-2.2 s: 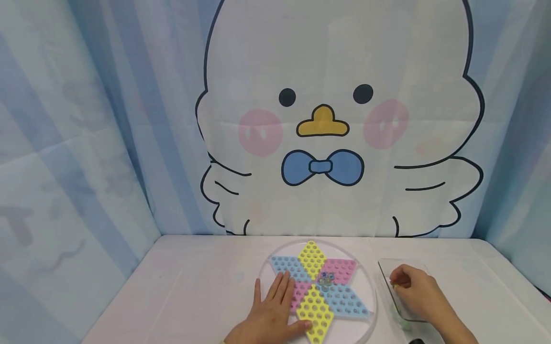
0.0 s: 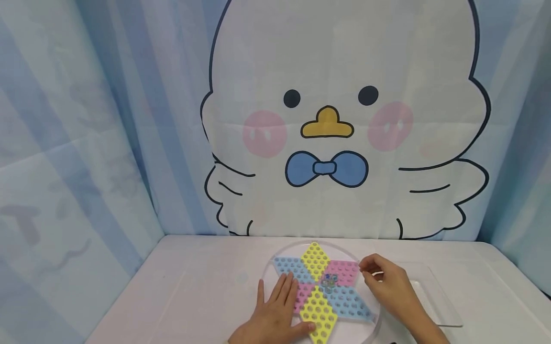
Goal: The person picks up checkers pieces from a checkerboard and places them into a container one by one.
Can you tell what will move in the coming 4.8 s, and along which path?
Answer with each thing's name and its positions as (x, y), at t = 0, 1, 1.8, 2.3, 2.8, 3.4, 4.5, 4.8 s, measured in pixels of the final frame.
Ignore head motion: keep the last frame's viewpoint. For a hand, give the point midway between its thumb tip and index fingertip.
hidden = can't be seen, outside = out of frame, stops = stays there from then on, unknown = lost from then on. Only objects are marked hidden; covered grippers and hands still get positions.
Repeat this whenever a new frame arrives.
clear glass marble: (335, 277) (335, 277) (334, 276) (334, 275) (341, 269) (349, 266) (386, 266) (392, 269)
right hand: (362, 268) (337, 271) (334, 274) (334, 273) (340, 266) (350, 263) (386, 263) (391, 266)

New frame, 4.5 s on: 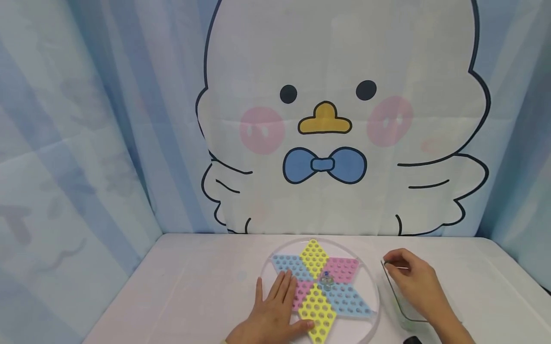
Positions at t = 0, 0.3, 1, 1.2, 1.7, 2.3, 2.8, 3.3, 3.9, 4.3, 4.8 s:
clear glass marble: (385, 263) (391, 266) (392, 278) (393, 280) hidden hidden hidden hidden hidden hidden hidden
right hand: (385, 260) (390, 263) (393, 276) (394, 278) (392, 273) (381, 260) (361, 263) (343, 267) (332, 274) stops

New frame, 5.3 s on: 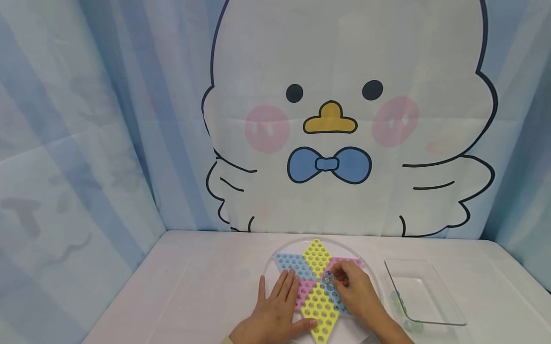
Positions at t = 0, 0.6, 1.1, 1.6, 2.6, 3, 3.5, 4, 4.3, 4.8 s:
green glass marble: (333, 277) (333, 277) (333, 277) (333, 277) (339, 273) (344, 269) (356, 268) (374, 266) (384, 263) (393, 266)
right hand: (333, 276) (332, 276) (332, 277) (332, 276) (339, 269) (344, 267) (355, 265) (374, 263) (382, 260) (392, 261)

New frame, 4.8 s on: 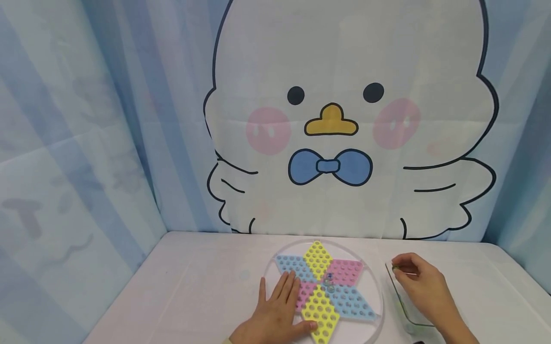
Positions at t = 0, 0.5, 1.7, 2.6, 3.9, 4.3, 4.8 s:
green glass marble: (394, 269) (399, 274) (399, 286) (401, 293) stops
right hand: (393, 263) (399, 269) (398, 282) (395, 262) (340, 274) (333, 281) (328, 284)

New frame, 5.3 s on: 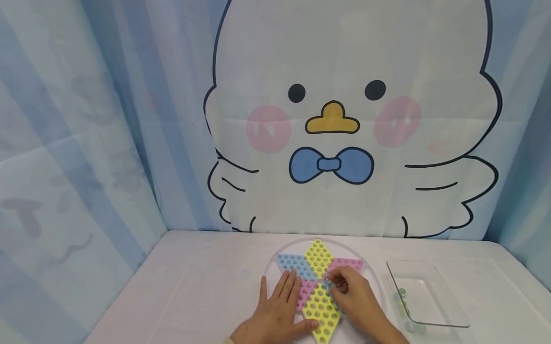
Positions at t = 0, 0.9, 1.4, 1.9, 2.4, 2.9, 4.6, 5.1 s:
teal glass marble: (331, 284) (341, 275) (354, 272) (372, 269) (389, 269) (399, 270) hidden hidden
right hand: (330, 282) (341, 272) (353, 267) (371, 265) (388, 265) (398, 266) (404, 278) (402, 268)

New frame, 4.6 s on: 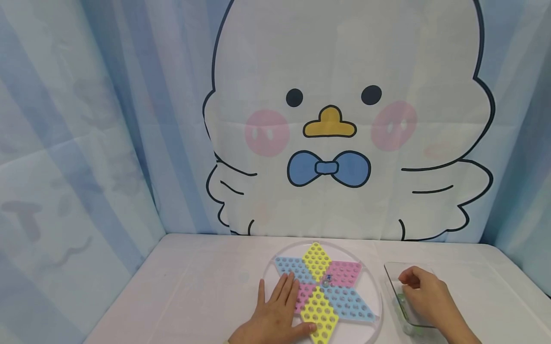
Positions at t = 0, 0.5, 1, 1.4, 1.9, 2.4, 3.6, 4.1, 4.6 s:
right hand: (401, 281) (400, 270) (386, 266) (372, 265) (356, 268) (346, 268) (328, 275) stops

